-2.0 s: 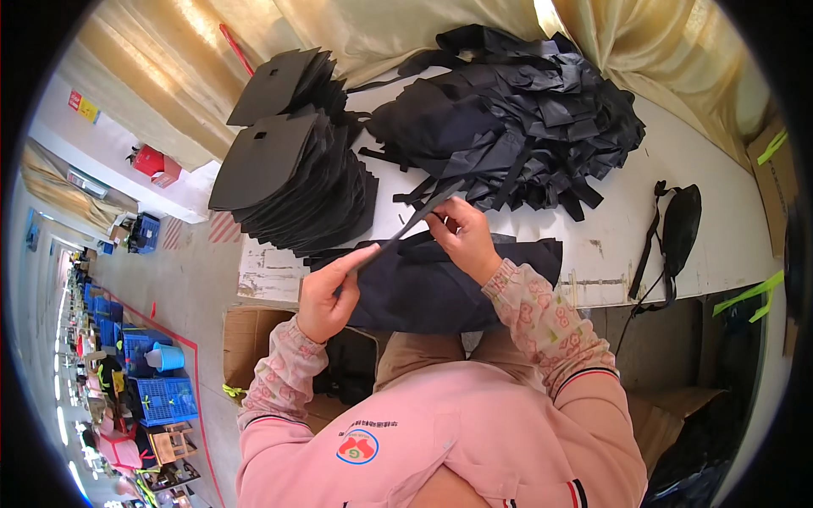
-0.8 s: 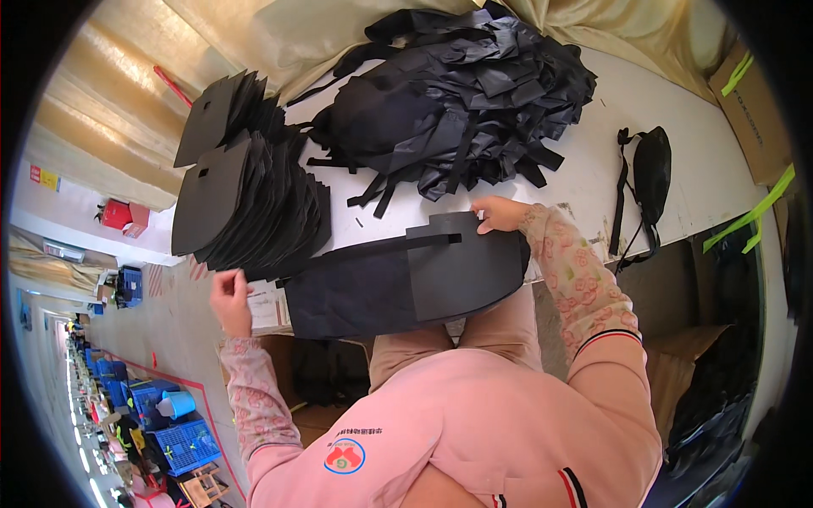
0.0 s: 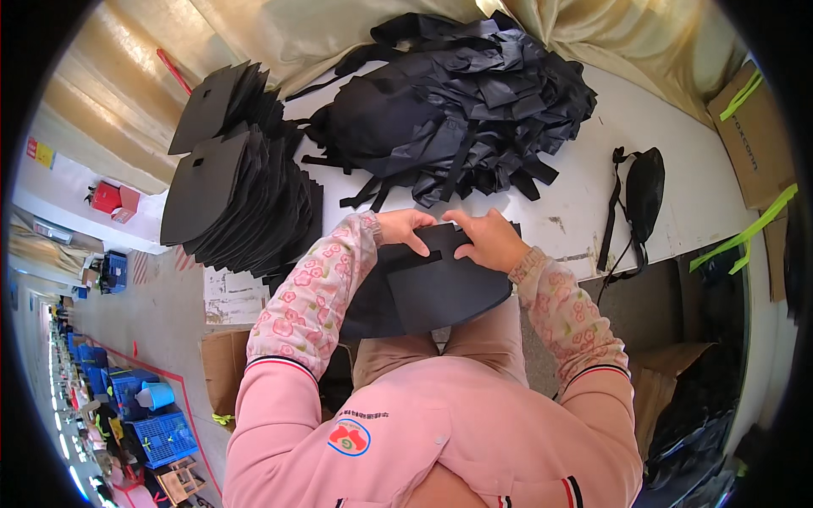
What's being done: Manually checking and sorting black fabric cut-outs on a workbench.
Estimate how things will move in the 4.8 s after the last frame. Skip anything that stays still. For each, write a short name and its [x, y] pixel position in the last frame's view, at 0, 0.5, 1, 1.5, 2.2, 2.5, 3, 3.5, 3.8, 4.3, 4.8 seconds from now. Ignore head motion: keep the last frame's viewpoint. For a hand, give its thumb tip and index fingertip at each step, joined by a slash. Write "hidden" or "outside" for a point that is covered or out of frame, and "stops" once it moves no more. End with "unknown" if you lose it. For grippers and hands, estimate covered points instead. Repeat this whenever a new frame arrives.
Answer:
black fabric cut-out with strap: hidden hidden hidden [435, 150] [395, 165] [389, 165] [387, 163] [405, 193] [376, 222] [377, 322] [389, 287]
left hand: [427, 258]/[442, 242] [429, 262]/[451, 242] [449, 256]/[456, 220] [449, 306]/[456, 262] [391, 184]/[391, 158] [385, 182]/[379, 155] [365, 181]/[360, 147] [375, 192]/[375, 170] [326, 214]/[320, 203] [270, 316]/[268, 308] [301, 283]/[290, 284]
right hand: [459, 256]/[450, 220] [459, 255]/[453, 226] [470, 243]/[466, 218] [453, 142]/[462, 125] [420, 192]/[424, 171] [408, 189]/[409, 167] [439, 162]/[429, 150] [431, 169]/[423, 156] [440, 260]/[441, 239] [504, 322]/[504, 308] [458, 275]/[448, 236]

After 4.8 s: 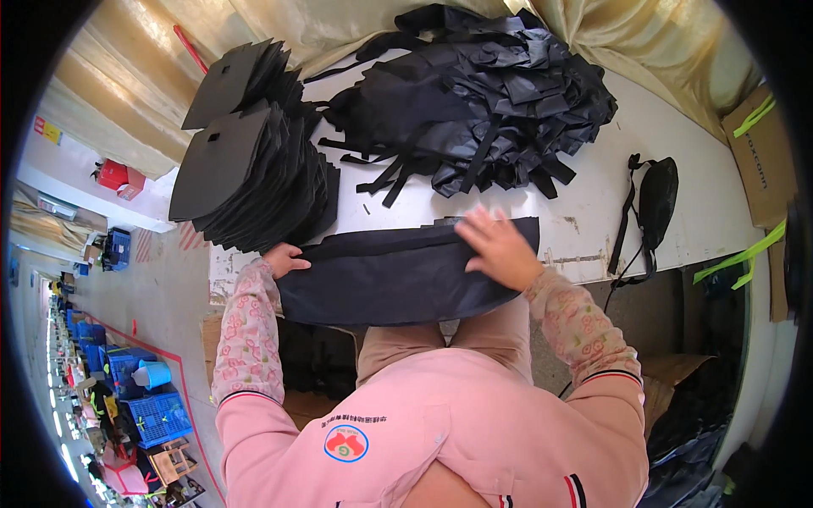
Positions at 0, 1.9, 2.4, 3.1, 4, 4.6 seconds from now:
black fabric cut-out with strap: [400, 276] [411, 302] [349, 284] [360, 290] [340, 272] [340, 272]
black slotted foam panel: [218, 165] [394, 231] [409, 268] [418, 261] [460, 272] [437, 276]
left hand: [310, 267]/[298, 267] [337, 292]/[366, 254] [396, 250]/[389, 221] [322, 213]/[318, 214] [444, 250]/[450, 240] [442, 249]/[460, 229]
right hand: [472, 268]/[464, 228] [412, 208]/[408, 194] [412, 229]/[404, 214] [457, 220]/[436, 199] [480, 249]/[465, 214] [471, 241]/[456, 212]

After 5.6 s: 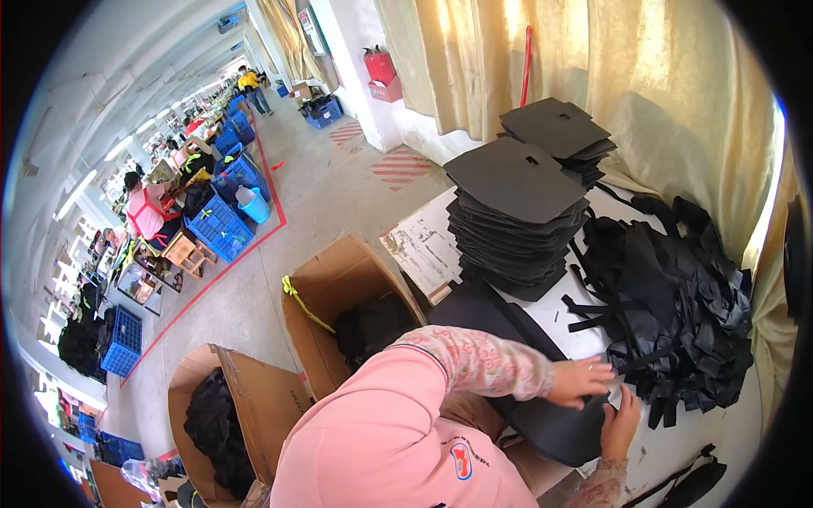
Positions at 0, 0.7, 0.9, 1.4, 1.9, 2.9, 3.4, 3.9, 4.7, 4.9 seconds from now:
black fabric cut-out with strap: hidden hidden hidden [630, 336] [644, 307] [639, 294] [656, 297] [635, 330] [513, 397] [512, 395]
right hand: [610, 410]/[626, 388] [625, 421]/[632, 405] [584, 422]/[605, 397] [635, 368]/[644, 360] [668, 282]/[666, 269] [663, 307]/[670, 303] [695, 317]/[696, 305] [631, 367]/[638, 363] [582, 506]/[590, 489] [599, 460]/[604, 454]

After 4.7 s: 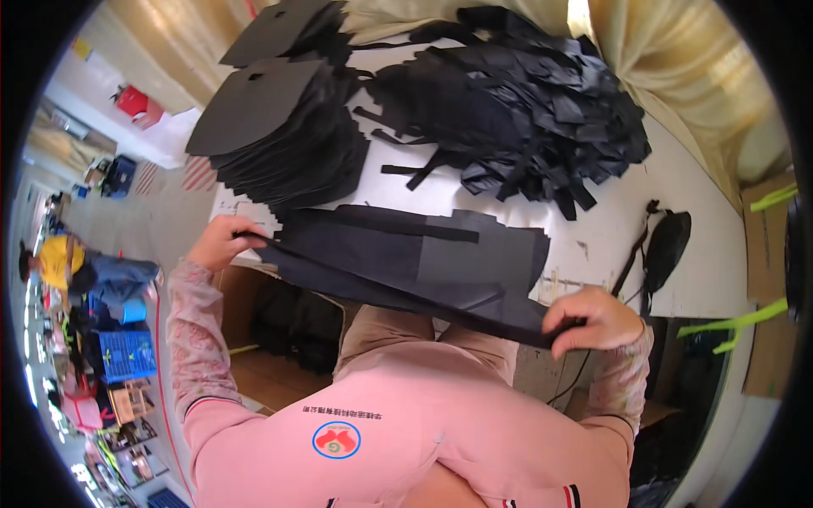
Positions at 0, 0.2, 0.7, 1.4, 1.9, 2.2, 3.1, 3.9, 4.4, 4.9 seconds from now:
black fabric cut-out with strap: [400, 295] [408, 289] [405, 261] [396, 277] [380, 264] [395, 263] [500, 288] [394, 269] stops
black slotted foam panel: [252, 105] [252, 105] [252, 105] [252, 105] [258, 98] [330, 129] [445, 246] [483, 268] stops
left hand: [259, 247]/[261, 238] [277, 243]/[274, 237] [316, 225]/[305, 220] [382, 214]/[378, 190] [268, 137]/[264, 113] [287, 195]/[295, 153] [410, 212]/[410, 205] [460, 221]/[467, 199] [465, 247]/[480, 240] [468, 243]/[484, 236]
right hand: [554, 357]/[549, 334] [540, 293]/[542, 283] [485, 275]/[485, 236] [393, 239]/[385, 214] [408, 225]/[407, 223] [438, 190]/[444, 188] [447, 241]/[432, 224] [494, 254]/[502, 234] [492, 251]/[503, 235] [492, 252]/[504, 242]

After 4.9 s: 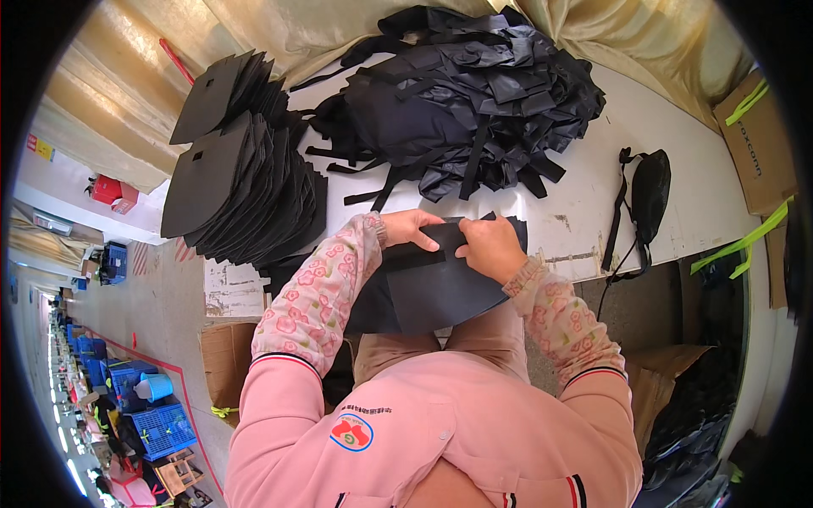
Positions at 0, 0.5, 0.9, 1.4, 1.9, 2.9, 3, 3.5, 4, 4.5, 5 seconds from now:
black slotted foam panel: [445, 279] [456, 297] [456, 297] [456, 297] [456, 297] [456, 297] [456, 297] [456, 297] hidden hidden hidden
black fabric cut-out with strap: hidden hidden [455, 161] [429, 162] [429, 217] [460, 217] [487, 231] [509, 236] [407, 277] [422, 274] [398, 282]
left hand: [437, 252]/[452, 239] [450, 308]/[459, 262] [451, 303]/[460, 260] [424, 198]/[394, 152] [423, 215]/[423, 187] [459, 264]/[479, 238] [457, 276]/[474, 261] [364, 290]/[386, 239] [349, 252]/[350, 240] [353, 252]/[357, 241] [337, 264]/[343, 242]
right hand: [463, 253]/[471, 240] [462, 186]/[465, 170] [479, 158]/[477, 153] [474, 191]/[473, 168] [472, 231]/[472, 200] [498, 213]/[486, 166] [546, 234]/[532, 161] [620, 234]/[624, 220] [503, 274]/[508, 262] [523, 240]/[527, 243] [442, 303]/[433, 255]

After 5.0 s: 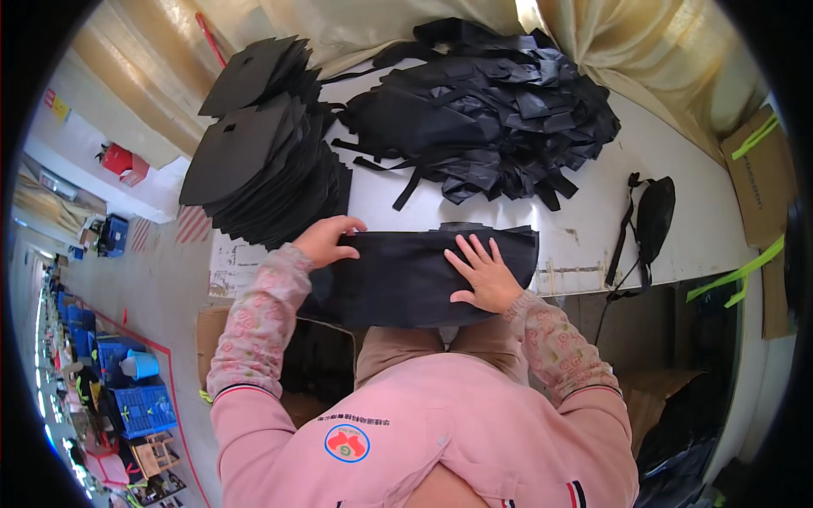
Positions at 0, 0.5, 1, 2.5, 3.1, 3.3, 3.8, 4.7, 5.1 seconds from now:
black fabric cut-out with strap: [413, 277] [394, 275] [376, 285] [371, 284] [399, 285] [420, 292] [476, 289] [401, 269] [401, 269]
black slotted foam panel: [231, 155] [231, 155] [231, 155] [230, 151] [347, 193] [393, 228] [406, 259] [476, 270] [467, 272]
left hand: [356, 252]/[364, 232] [265, 250]/[261, 237] [315, 195]/[293, 170] [249, 184]/[247, 166] [304, 253]/[302, 226] [338, 276]/[342, 243] [387, 229]/[387, 218] [275, 243]/[269, 234] [457, 236]/[462, 222]
right hand: [453, 301]/[450, 253] [455, 296]/[452, 251] [380, 239]/[374, 223] [390, 242]/[389, 244] [400, 194]/[404, 189] [410, 204]/[408, 197] [415, 214]/[401, 233] [492, 242]/[478, 219] [484, 249]/[471, 210]

